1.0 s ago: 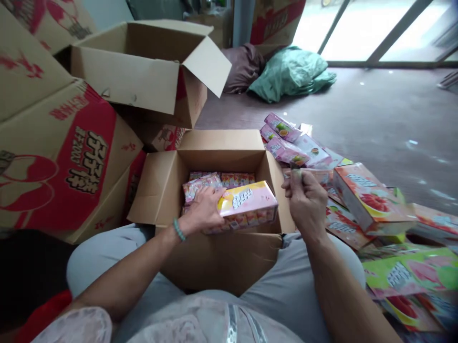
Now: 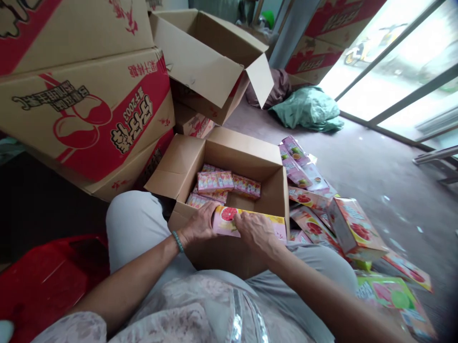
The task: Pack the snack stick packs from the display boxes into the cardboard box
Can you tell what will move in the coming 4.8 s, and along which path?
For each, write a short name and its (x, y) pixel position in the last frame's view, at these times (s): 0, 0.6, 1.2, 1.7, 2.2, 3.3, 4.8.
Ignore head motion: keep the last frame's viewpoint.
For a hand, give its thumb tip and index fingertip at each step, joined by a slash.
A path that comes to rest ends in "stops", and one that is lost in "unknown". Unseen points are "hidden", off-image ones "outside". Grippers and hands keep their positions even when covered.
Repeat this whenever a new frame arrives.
pink and yellow grapefruit snack box: (249, 226) (250, 190) (257, 198) (262, 203) stops
pink and yellow grapefruit snack box: (215, 181) (215, 181) (215, 181) (215, 177) (225, 191) (254, 222) (248, 205)
small metal snips: (273, 217) (310, 210) (282, 196) (280, 195) (278, 194) hidden (289, 199)
left hand: (223, 231)/(222, 208) (234, 199)/(226, 183) unknown
right hand: (244, 223)/(239, 223) (313, 214)/(315, 221) (285, 197)/(284, 203) (282, 196)/(281, 202) (280, 195)/(280, 201) (233, 222)/(233, 223) (292, 200)/(289, 207)

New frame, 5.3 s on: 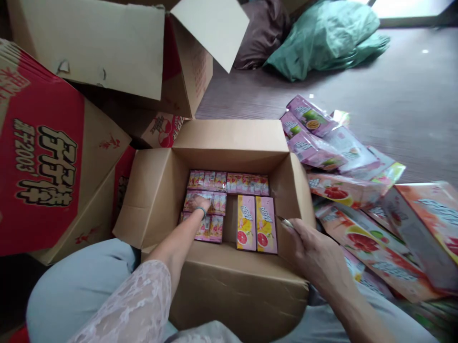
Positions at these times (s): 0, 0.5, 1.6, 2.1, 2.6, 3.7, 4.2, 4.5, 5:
pink and yellow grapefruit snack box: (205, 202) (216, 202) (217, 206) (230, 290) (214, 295) (275, 229) (272, 222) stops
pink and yellow grapefruit snack box: (206, 228) (206, 228) (206, 228) (206, 228) (206, 228) (206, 228) (206, 228) (204, 221) (202, 209)
small metal snips: (286, 223) (276, 218) (288, 217) (266, 246) (243, 277) (294, 217) (284, 217) (276, 214) (297, 213)
left hand: (213, 198)/(207, 198) (206, 192)/(197, 198) (208, 203)/(194, 191) (203, 309)/(185, 262) (203, 308)/(185, 264) (277, 228)/(271, 216) unknown
right hand: (290, 227)/(291, 236) (278, 221)/(280, 229) (289, 221)/(289, 231) (203, 308)/(207, 300) (254, 290)/(255, 284) (298, 223)/(300, 232) (285, 220)/(287, 227) (278, 217)/(282, 227) (300, 220)/(300, 231)

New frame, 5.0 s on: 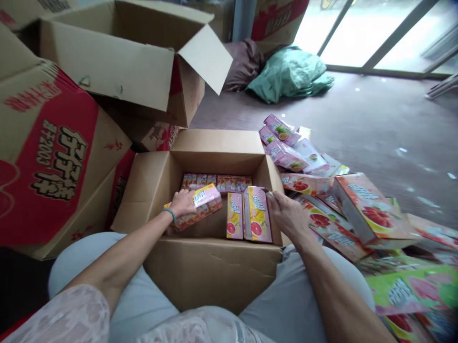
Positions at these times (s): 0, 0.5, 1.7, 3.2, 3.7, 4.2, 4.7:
pink and yellow grapefruit snack box: (195, 207) (212, 256) (219, 264) (236, 203) stops
pink and yellow grapefruit snack box: (199, 181) (199, 181) (199, 181) (199, 181) (199, 185) (202, 199) (210, 237)
small metal snips: (268, 192) (237, 242) (267, 248) hidden hidden (276, 192) (225, 245)
left hand: (197, 211)/(196, 198) (208, 277)/(201, 230) (182, 274)/(184, 247) (186, 184)/(194, 188) (196, 181)/(200, 184) unknown
right hand: (271, 197)/(271, 206) (241, 247)/(241, 251) (282, 256)/(274, 254) unknown

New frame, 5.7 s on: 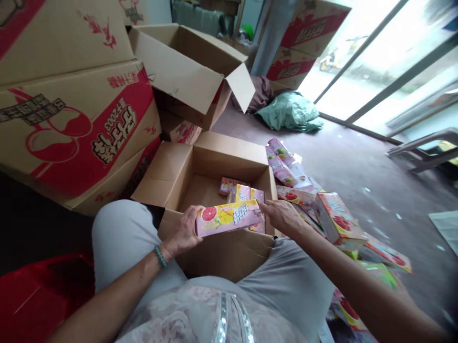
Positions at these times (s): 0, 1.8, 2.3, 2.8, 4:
pink and yellow grapefruit snack box: (228, 217) (268, 200) stops
pink and yellow grapefruit snack box: (231, 186) hidden (222, 195) hidden (223, 210)
small metal snips: (260, 203) (276, 192) (289, 189) (245, 206) (310, 225)
right hand: (271, 210)/(266, 213) (278, 192)/(275, 196) (290, 191)/(283, 200) (246, 214)/(245, 217) (312, 228)/(310, 233)

